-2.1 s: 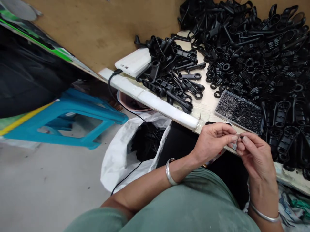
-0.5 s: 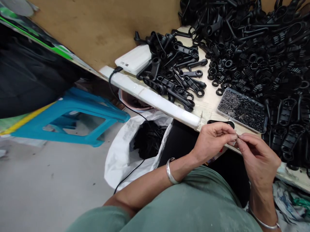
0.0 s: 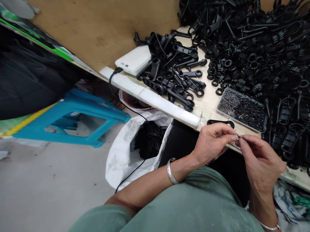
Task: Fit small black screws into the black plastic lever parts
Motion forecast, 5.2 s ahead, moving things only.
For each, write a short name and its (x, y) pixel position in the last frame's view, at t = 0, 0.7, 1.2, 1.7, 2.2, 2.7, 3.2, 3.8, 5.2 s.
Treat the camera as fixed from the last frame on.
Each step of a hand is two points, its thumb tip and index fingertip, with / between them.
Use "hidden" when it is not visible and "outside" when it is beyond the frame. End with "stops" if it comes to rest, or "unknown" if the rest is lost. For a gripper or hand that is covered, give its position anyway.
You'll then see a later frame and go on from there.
black plastic lever: (221, 123) (221, 123) (226, 125) (229, 133) (230, 131) (227, 133) (225, 134) (233, 134) hidden
small black screw: (240, 137) (238, 136) (237, 136) (233, 134) hidden hidden hidden hidden hidden
left hand: (240, 137)/(236, 137) (238, 140)/(236, 139) (220, 128)/(226, 123) (225, 137)/(229, 132) (227, 134)/(229, 134) (227, 135)/(229, 129) (224, 134)/(229, 124) (231, 138)/(234, 130) (195, 104)/(198, 103)
right hand: (240, 141)/(243, 138) (238, 141)/(240, 138) (238, 138)/(240, 137) (237, 137)/(233, 138) (233, 137)/(229, 142) (234, 135)/(231, 134) (233, 135)/(227, 137) (236, 136)/(243, 126) unknown

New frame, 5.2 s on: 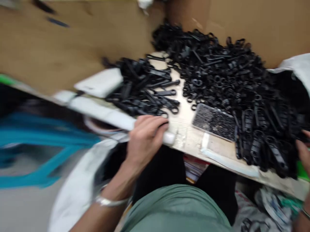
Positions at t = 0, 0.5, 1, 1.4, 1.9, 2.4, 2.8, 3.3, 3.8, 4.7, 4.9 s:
black plastic lever: (169, 103) (173, 102) (176, 101) (183, 107) (193, 139) (193, 139) (193, 139) (194, 140) hidden hidden hidden
left hand: (166, 123)/(169, 122) (168, 108)/(171, 114) (171, 106)/(173, 112) (179, 107)/(183, 112) (199, 125)/(198, 130) (203, 116)/(200, 125) (198, 117)/(198, 125) (192, 126)/(196, 129) (196, 132)/(194, 137) stops

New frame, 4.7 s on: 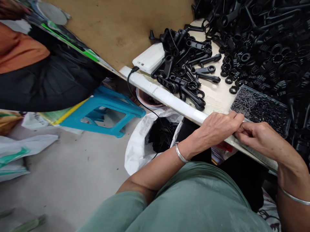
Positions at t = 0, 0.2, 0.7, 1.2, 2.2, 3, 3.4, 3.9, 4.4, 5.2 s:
small black screw: hidden hidden hidden hidden hidden hidden hidden (280, 120) (279, 120) (269, 129)
left hand: (235, 120)/(231, 123) (235, 120)/(231, 122) (240, 110)/(246, 114) (252, 112)/(264, 105) (261, 109)/(275, 100) (265, 134)/(279, 134) (264, 139)/(276, 139) (264, 136)/(268, 128) (266, 133)/(266, 124) (264, 130)/(264, 119)
right hand: (239, 134)/(244, 142) (239, 134)/(241, 141) (265, 127)/(263, 126) (259, 114)/(256, 118) (278, 117)/(278, 119) (269, 125)/(272, 125) unknown

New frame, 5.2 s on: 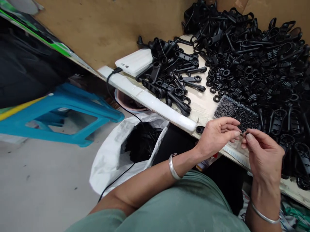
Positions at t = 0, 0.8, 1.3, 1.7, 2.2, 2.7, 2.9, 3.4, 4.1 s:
black plastic lever: (201, 130) (201, 130) (209, 132) (215, 133) (218, 135) (217, 136) (216, 135) stops
small black screw: (244, 133) (241, 134) (236, 133) (224, 138) hidden hidden hidden hidden hidden
left hand: (239, 134)/(239, 125) (239, 137)/(240, 128) (222, 130)/(229, 122) (209, 134)/(215, 135) (213, 138)/(216, 138) (211, 136)/(217, 139) (211, 136)/(217, 139) (210, 138)/(217, 140) (212, 136)/(216, 135)
right hand: (246, 135)/(248, 130) (242, 138)/(239, 137) (238, 135)/(235, 137) (227, 139)/(223, 142) (220, 139)/(219, 143) (222, 139)/(221, 145) (220, 138)/(221, 144) (222, 138)/(223, 146) (218, 139)/(218, 145)

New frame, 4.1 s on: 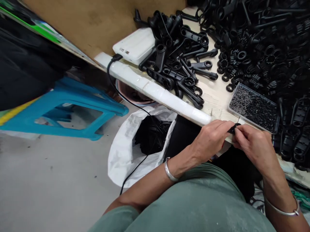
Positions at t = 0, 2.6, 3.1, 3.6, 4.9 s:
black plastic lever: (207, 73) (215, 83) (221, 104) (253, 133) (256, 133)
left hand: (231, 130)/(234, 128) (205, 86)/(216, 84) (213, 103)/(219, 109) (244, 131)/(243, 129) (242, 102)/(245, 108)

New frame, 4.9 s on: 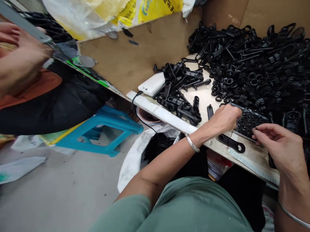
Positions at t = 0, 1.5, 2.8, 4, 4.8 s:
left hand: (231, 117)/(236, 122) (245, 131)/(245, 123) (242, 127)/(244, 119) (239, 120)/(244, 112) (247, 130)/(245, 118)
right hand: (254, 131)/(256, 129) (252, 129)/(252, 128) (246, 127)/(250, 125) (248, 127)/(253, 126) (251, 133)/(253, 131)

